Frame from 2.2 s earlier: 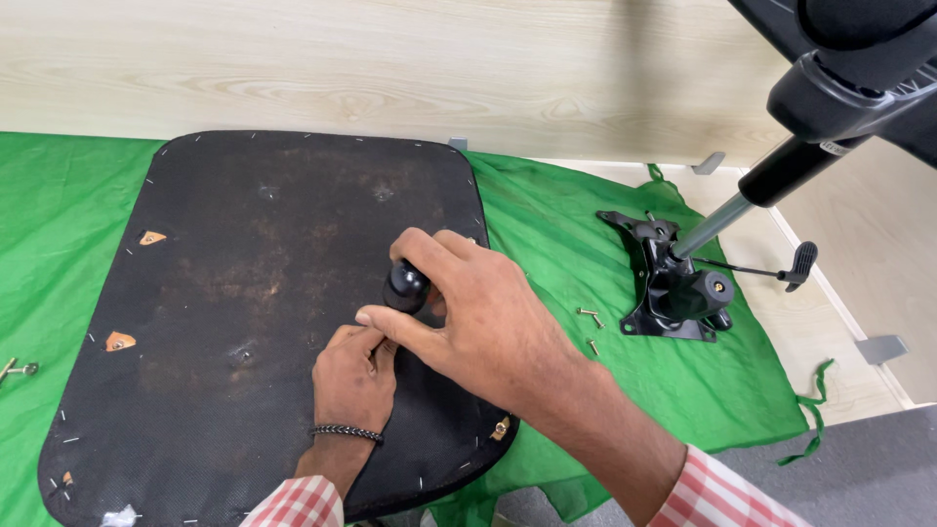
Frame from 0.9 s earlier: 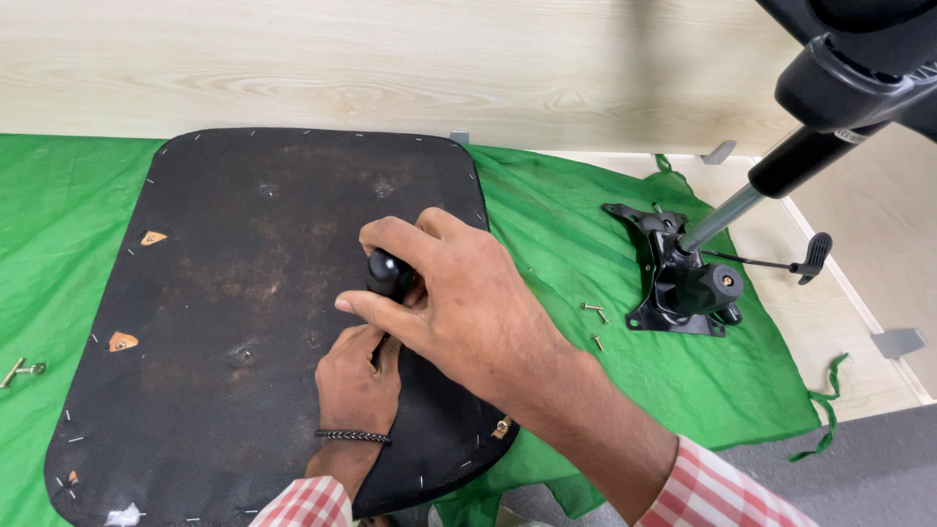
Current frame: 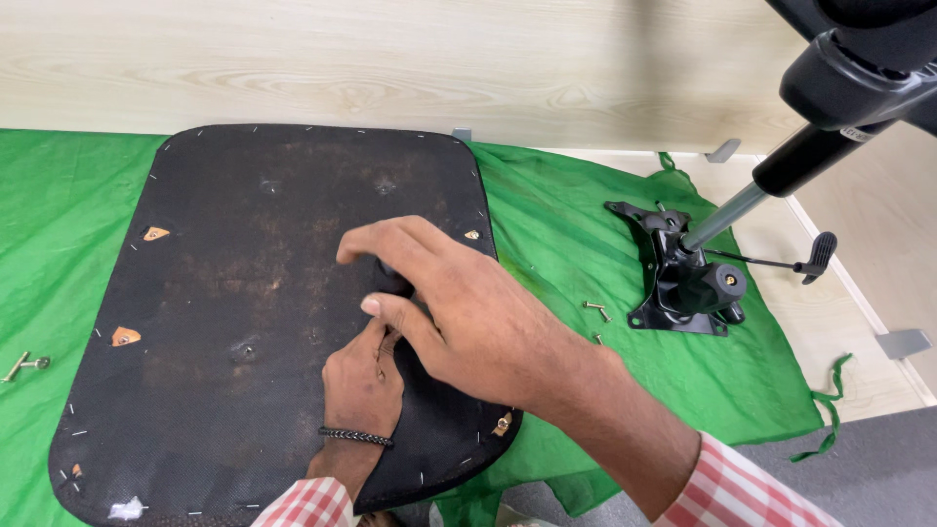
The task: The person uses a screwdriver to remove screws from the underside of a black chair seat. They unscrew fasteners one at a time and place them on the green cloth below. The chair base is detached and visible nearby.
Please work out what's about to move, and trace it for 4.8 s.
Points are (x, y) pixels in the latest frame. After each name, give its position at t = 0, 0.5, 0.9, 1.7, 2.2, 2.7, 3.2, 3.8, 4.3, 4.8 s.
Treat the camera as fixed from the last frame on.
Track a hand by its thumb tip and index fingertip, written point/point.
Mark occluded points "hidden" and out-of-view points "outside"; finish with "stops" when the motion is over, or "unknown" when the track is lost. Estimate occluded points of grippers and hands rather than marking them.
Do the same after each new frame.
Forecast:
black-handled screwdriver: (391, 284) (400, 283) (389, 291) (399, 292) (403, 296) (417, 287) (429, 289) (411, 283) (405, 281) (404, 289)
right hand: (371, 303)/(345, 253) (371, 315)/(402, 280) (372, 320)/(353, 276) (366, 318)/(366, 278) (401, 322)/(367, 290) (388, 310)/(388, 254) (386, 298)/(415, 282) (373, 304)/(386, 261) (377, 311)/(392, 269) (382, 311)/(371, 273)

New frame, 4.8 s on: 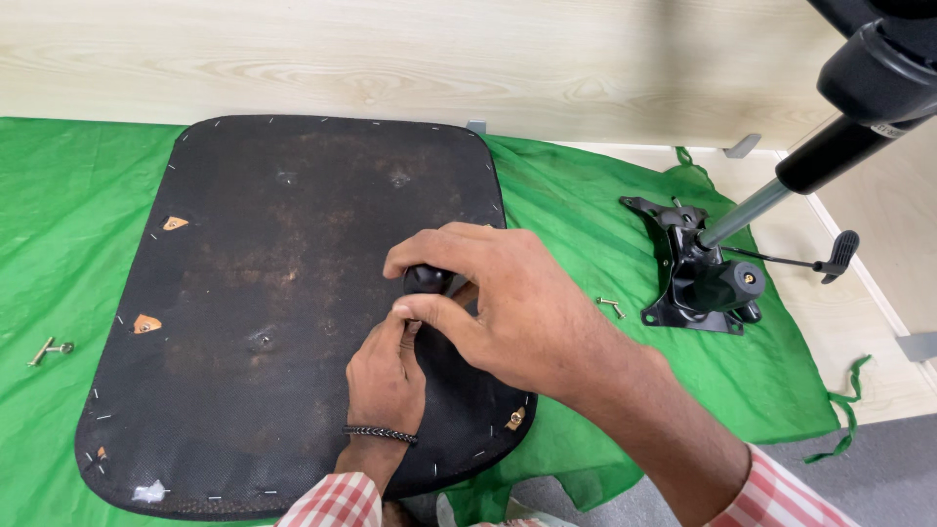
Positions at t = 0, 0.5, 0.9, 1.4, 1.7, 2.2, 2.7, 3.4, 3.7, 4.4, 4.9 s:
right hand: (400, 305)/(390, 267) (400, 306)/(370, 259) (406, 292)/(376, 244) (393, 299)/(399, 256) (407, 303)/(387, 258) (403, 294)/(375, 251) (407, 302)/(368, 265) (388, 293)/(366, 258) (397, 304)/(374, 262) (393, 297)/(393, 250) (399, 304)/(405, 263)

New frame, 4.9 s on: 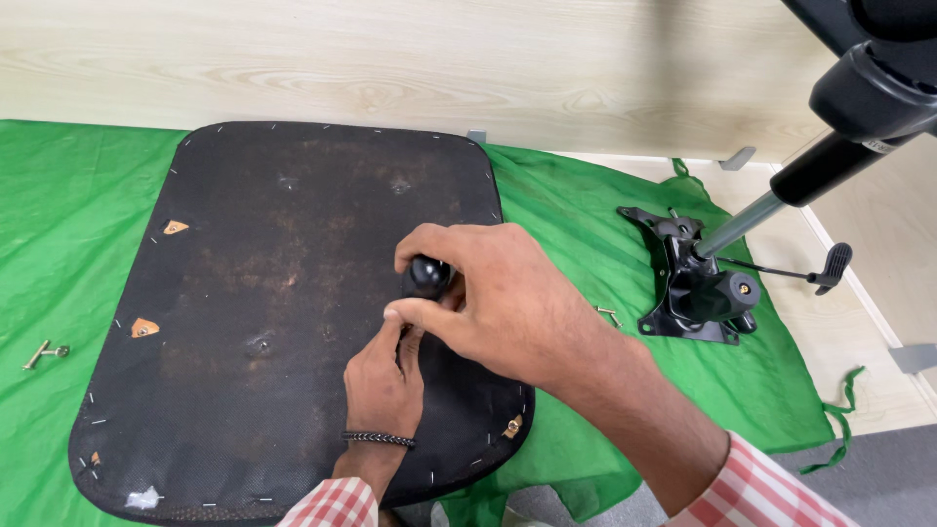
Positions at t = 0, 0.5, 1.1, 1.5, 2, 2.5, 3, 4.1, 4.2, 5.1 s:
black-handled screwdriver: (426, 281) (433, 281) (429, 284) (422, 287) (420, 284) (428, 270) (435, 262) (430, 275) (429, 283) (440, 279)
right hand: (402, 308)/(407, 267) (402, 303)/(407, 270) (395, 312)/(408, 262) (421, 314)/(392, 267) (432, 301)/(396, 253) (436, 290)/(409, 233) (418, 286)/(418, 220) (417, 293)/(402, 237) (430, 295)/(408, 259) (398, 293)/(448, 266)

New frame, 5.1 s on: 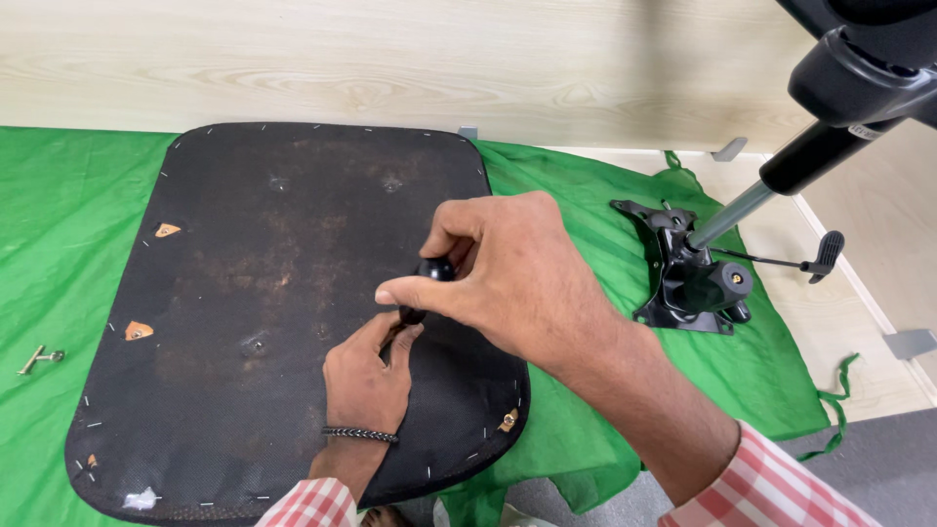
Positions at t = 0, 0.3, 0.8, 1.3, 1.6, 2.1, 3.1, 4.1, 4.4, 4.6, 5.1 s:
black-handled screwdriver: (430, 277) (405, 274) (430, 273) (419, 294) (417, 274) (409, 276) (413, 297) (402, 301) (421, 295) (414, 312) (409, 310)
left hand: (415, 324)/(409, 313) (404, 320)/(402, 328) (414, 327)/(408, 324) (406, 326)/(406, 320) (409, 325)/(403, 328) (404, 327)/(400, 325) (401, 331)/(398, 318) (402, 332)/(399, 322) (403, 330)/(398, 323) stops
right hand: (388, 292)/(438, 264) (423, 282)/(395, 228) (399, 299)/(425, 255) (416, 316)/(389, 271) (401, 293)/(406, 248) (431, 278)/(400, 235) (418, 325)/(410, 277) (404, 325)/(432, 281) (404, 316)/(474, 287) (425, 340)/(419, 272) (416, 326)/(431, 267)

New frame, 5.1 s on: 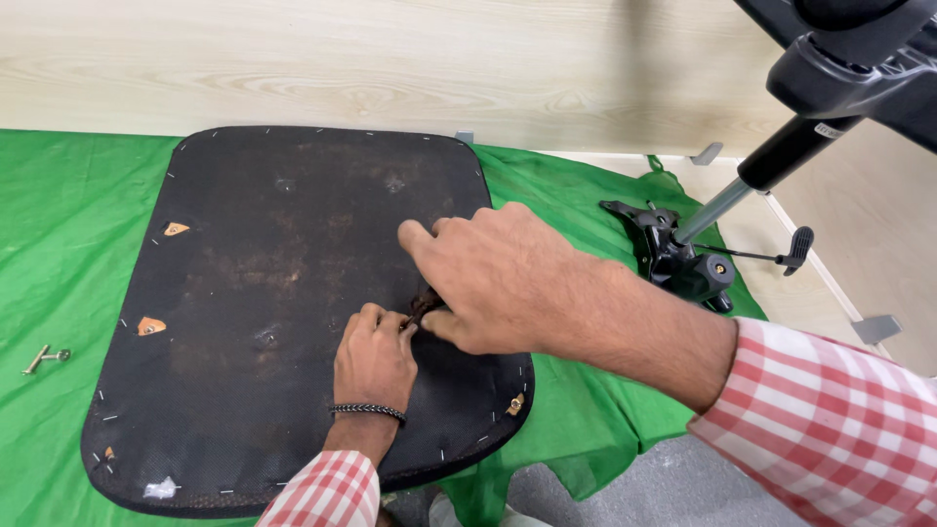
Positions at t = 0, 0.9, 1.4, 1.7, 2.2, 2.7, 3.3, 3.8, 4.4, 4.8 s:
black-handled screwdriver: (427, 299) (422, 286) (406, 278) (418, 283) (391, 293) (402, 287) (416, 279) (421, 283) (416, 289) (413, 294)
right hand: (435, 314)/(447, 258) (415, 312)/(443, 267) (422, 301)/(415, 249) (402, 303)/(462, 281) (418, 321)/(422, 272) (406, 321)/(406, 294) (408, 300)/(424, 248) (414, 305)/(454, 268) (408, 296)/(457, 273) (406, 301)/(451, 274)

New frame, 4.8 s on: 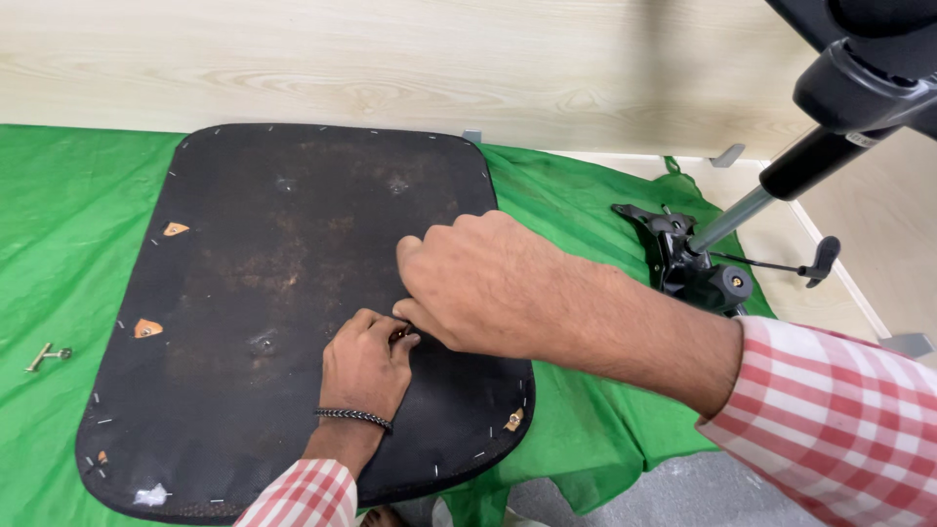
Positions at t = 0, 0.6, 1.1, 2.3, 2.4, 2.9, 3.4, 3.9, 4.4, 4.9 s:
black-handled screwdriver: (411, 300) (421, 296) (415, 304) (439, 303) (432, 314) (430, 329) (434, 313) (435, 319) (433, 314) (416, 309)
right hand: (404, 308)/(452, 280) (430, 321)/(461, 280) (430, 308)/(421, 267) (440, 329)/(490, 287) (454, 330)/(444, 281) (450, 348)/(472, 317) (447, 303)/(490, 295) (474, 319)/(490, 311) (448, 318)/(473, 280) (452, 313)/(469, 304)

